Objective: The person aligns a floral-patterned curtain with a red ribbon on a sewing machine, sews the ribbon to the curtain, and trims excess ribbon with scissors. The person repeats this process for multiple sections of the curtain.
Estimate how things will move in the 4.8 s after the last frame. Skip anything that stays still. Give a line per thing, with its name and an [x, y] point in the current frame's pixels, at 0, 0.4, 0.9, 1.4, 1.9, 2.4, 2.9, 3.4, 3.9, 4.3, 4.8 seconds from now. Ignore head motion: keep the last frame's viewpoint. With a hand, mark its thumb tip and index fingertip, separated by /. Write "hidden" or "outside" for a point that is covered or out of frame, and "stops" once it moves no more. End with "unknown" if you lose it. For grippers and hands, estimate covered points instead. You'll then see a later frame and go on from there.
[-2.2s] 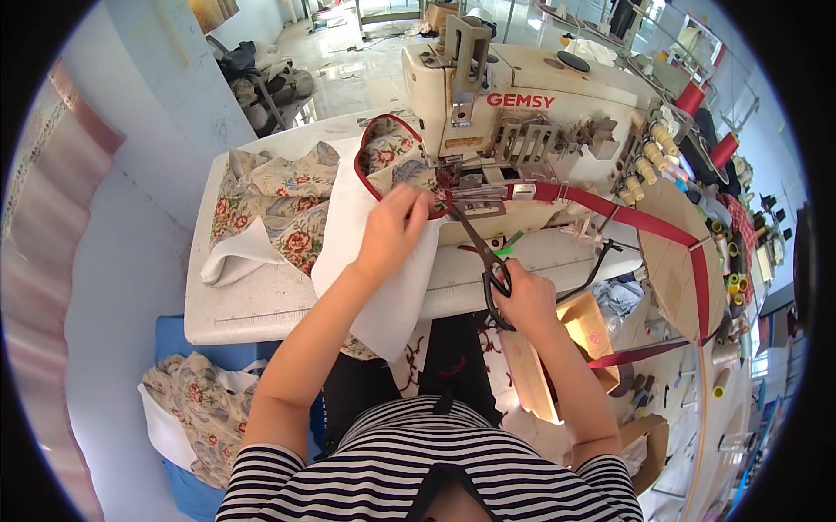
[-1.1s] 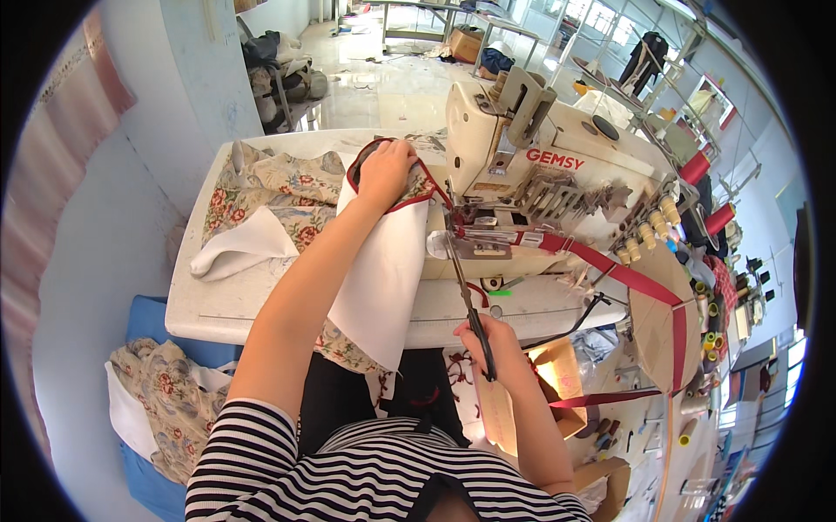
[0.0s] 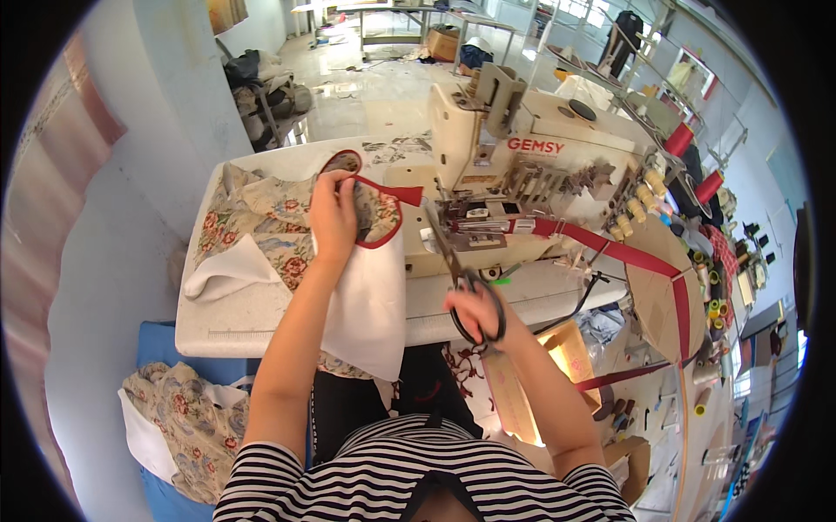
black-handled scissors: [461, 277] [579, 359] [591, 272] [597, 276] stops
floral fabric piece with white lining: [320, 254] [317, 268] [317, 268] [319, 272] [253, 238] [288, 262] [292, 243] [260, 270] [345, 291] [348, 295] [364, 293]
left hand: [348, 182]/[346, 179] [257, 256]/[253, 232] [215, 323]/[216, 309] [201, 288]/[185, 274] [117, 294]/[137, 286] [219, 266]/[217, 248] [332, 332]/[317, 344] [114, 208]/[107, 194] [409, 206]/[406, 191] [411, 245]/[421, 226] [428, 237]/[436, 229]
right hand: [448, 296]/[446, 313] [576, 357]/[575, 361] [593, 277]/[596, 274] [392, 309]/[378, 307] [318, 43]/[331, 30] [351, 291]/[335, 253] [327, 234]/[327, 232] [226, 307]/[218, 304] [434, 300]/[418, 286] [438, 257]/[421, 262] [459, 265]/[443, 272]

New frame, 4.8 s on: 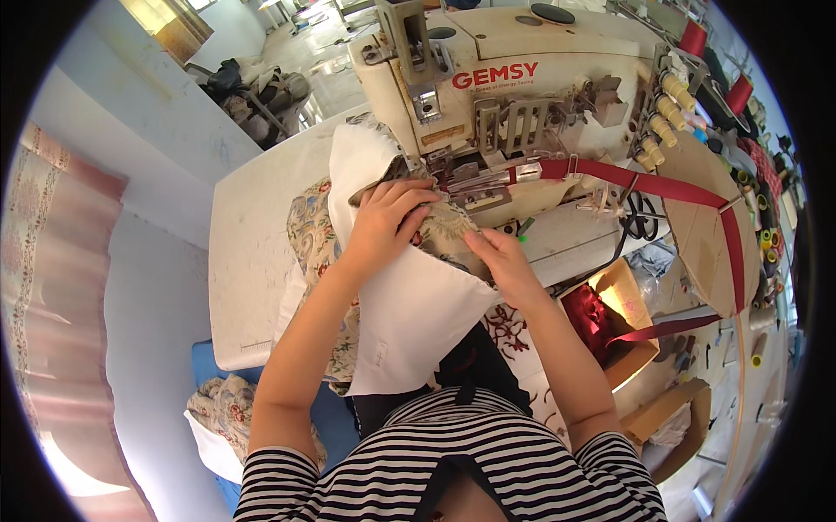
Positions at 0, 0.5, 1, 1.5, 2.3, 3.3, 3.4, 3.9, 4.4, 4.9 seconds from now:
floral fabric piece with white lining: [385, 274] [391, 276] [389, 272] [374, 260] [374, 264] [369, 260] [342, 249] [346, 253] [353, 241] [342, 232]
left hand: [426, 209]/[433, 199] [425, 208]/[434, 198] [417, 197]/[426, 190] [465, 318]/[457, 312] [382, 184]/[387, 177] [380, 304]/[383, 268] [337, 292]/[334, 257] [398, 218]/[407, 202] [396, 194]/[398, 179] [376, 254]/[364, 251]
right hand: [469, 233]/[455, 241] [472, 226]/[456, 241] [467, 225]/[461, 246] [467, 272]/[455, 278] [446, 238]/[437, 248] [452, 294]/[437, 286] [443, 314]/[432, 311] [449, 283]/[440, 284] [455, 264]/[443, 273] [439, 247]/[436, 258]

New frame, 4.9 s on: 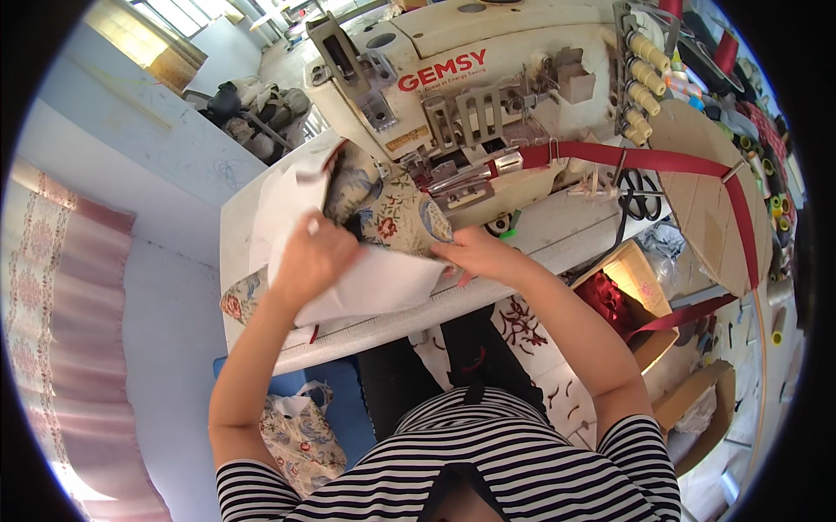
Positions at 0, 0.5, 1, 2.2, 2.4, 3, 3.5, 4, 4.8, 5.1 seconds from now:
floral fabric piece with white lining: [340, 241] [343, 269] [343, 251] [338, 263] [345, 267] [354, 292] [352, 277] [350, 287] stops
left hand: [369, 261]/[357, 258] [410, 255]/[413, 238] [377, 215]/[365, 211] [396, 218]/[401, 202] [347, 222]/[342, 208] [413, 246]/[414, 224] [395, 201]/[397, 185] [449, 311]/[445, 293] [418, 228]/[420, 209] [418, 224]/[422, 209]
right hand: [433, 248]/[432, 260] [438, 277]/[427, 287] [426, 241]/[417, 256] [439, 248]/[420, 248] [440, 248]/[429, 253] [468, 297]/[445, 292] [446, 261]/[422, 250] [443, 269]/[439, 275] [452, 248]/[433, 246] [453, 245]/[436, 249]

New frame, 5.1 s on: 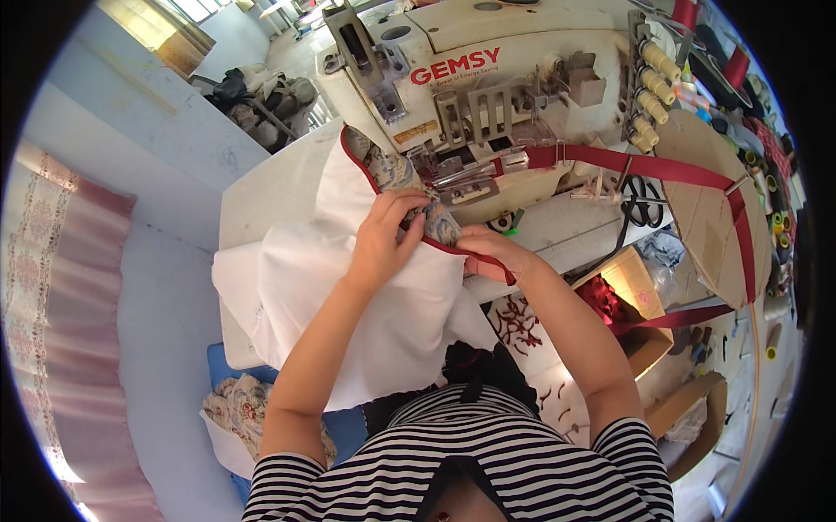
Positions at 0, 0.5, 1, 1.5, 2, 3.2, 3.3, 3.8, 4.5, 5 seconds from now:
black-handled scissors: [640, 201] [640, 201] [640, 201] [640, 201] [640, 201] [640, 201] [640, 201] [640, 201] [638, 200] [649, 244]
floral fabric piece with white lining: [346, 281] [354, 276] [338, 279] [337, 275] [332, 282] [318, 269] [318, 267] [312, 268] [318, 267] [311, 272]
long red ribbon: [644, 166] [644, 166] [644, 166] [673, 166] [654, 170] stops
left hand: [419, 218]/[424, 204] [398, 220]/[397, 205] [444, 285]/[442, 274] [439, 290]/[441, 271] [462, 278]/[464, 264] [434, 235]/[439, 226] [433, 234]/[438, 223] [426, 221]/[430, 211] [435, 223]/[433, 214] [463, 201]/[466, 191]
right hand: [453, 241]/[436, 243] [456, 233]/[437, 236] [421, 366]/[420, 362] [710, 176]/[711, 167] [456, 285]/[444, 268] [417, 295]/[406, 268] [416, 294]/[405, 267] [407, 296]/[395, 268] [636, 212]/[649, 206] [638, 248]/[644, 258]

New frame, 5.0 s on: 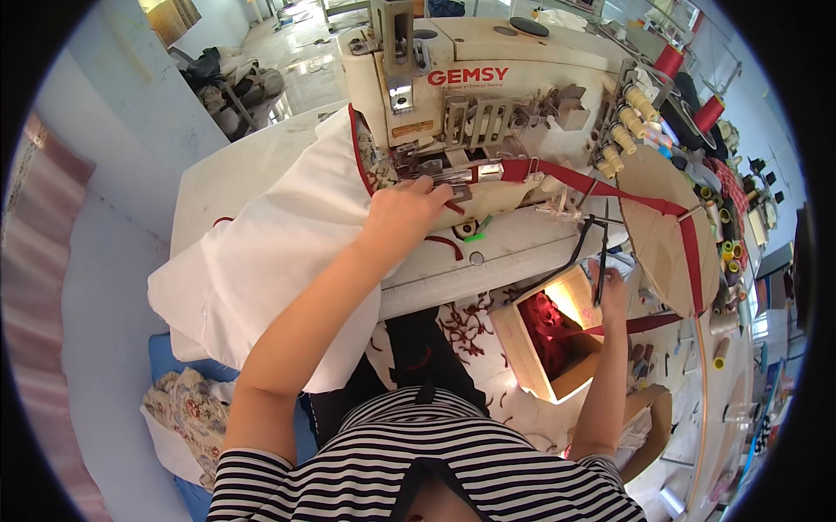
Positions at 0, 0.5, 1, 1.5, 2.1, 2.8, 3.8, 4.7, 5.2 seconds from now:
black-handled scissors: [602, 261] [478, 284] [462, 255] [458, 251] [459, 252] [459, 244] [596, 238] [595, 225] [595, 225]
left hand: [437, 204]/[441, 194] [378, 196]/[378, 191] [377, 193]/[381, 187] [383, 192]/[388, 188] [384, 201]/[389, 197] [380, 199]/[384, 195] [404, 229]/[410, 208] [377, 174]/[377, 166] [384, 155]/[379, 137]
right hand: [590, 264]/[594, 275] [478, 325]/[463, 323] [466, 283]/[448, 296] [459, 273]/[441, 289] [454, 271]/[453, 290] [450, 263]/[461, 277] [594, 240]/[609, 246] [429, 218]/[419, 202] [397, 237]/[389, 200]

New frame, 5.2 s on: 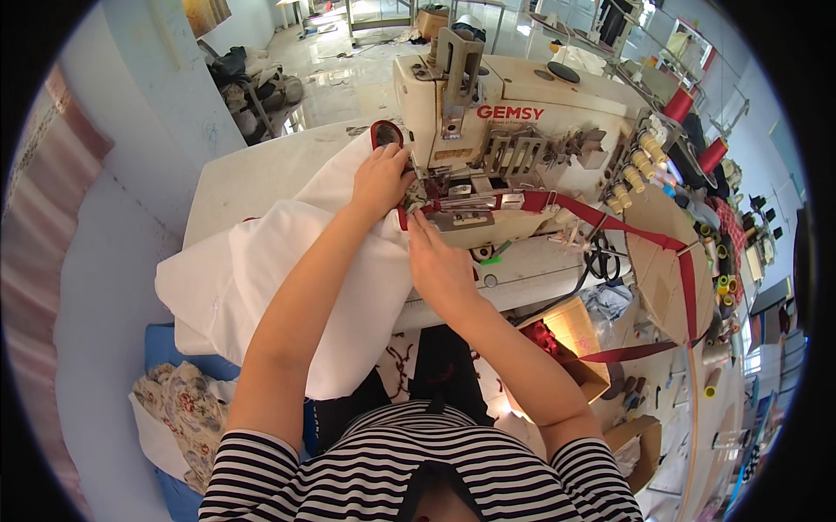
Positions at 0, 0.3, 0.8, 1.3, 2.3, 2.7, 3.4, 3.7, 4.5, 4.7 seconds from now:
black-handled scissors: [600, 254] [600, 254] [600, 254] [598, 255] [425, 234] [481, 328] [605, 253] [604, 237] hidden hidden
floral fabric piece with white lining: [294, 268] [296, 264] [303, 256] [288, 269] [281, 281] [283, 282] [271, 186] [289, 138] hidden hidden
left hand: [411, 175]/[408, 158] [405, 159]/[400, 152] [378, 144]/[372, 141] [358, 154]/[354, 152] [324, 179]/[323, 175] [254, 215]/[237, 189] [220, 138]/[202, 131] [218, 267]/[226, 255] [185, 428]/[177, 438] [177, 418]/[180, 427]
right hand: [419, 253]/[415, 218] [402, 235]/[408, 203] [531, 299]/[534, 297] [594, 254]/[601, 268] [421, 249]/[408, 268] [474, 345]/[475, 349] [602, 257]/[614, 253] [610, 241]/[618, 232] [603, 271]/[611, 260] [581, 283]/[582, 273]

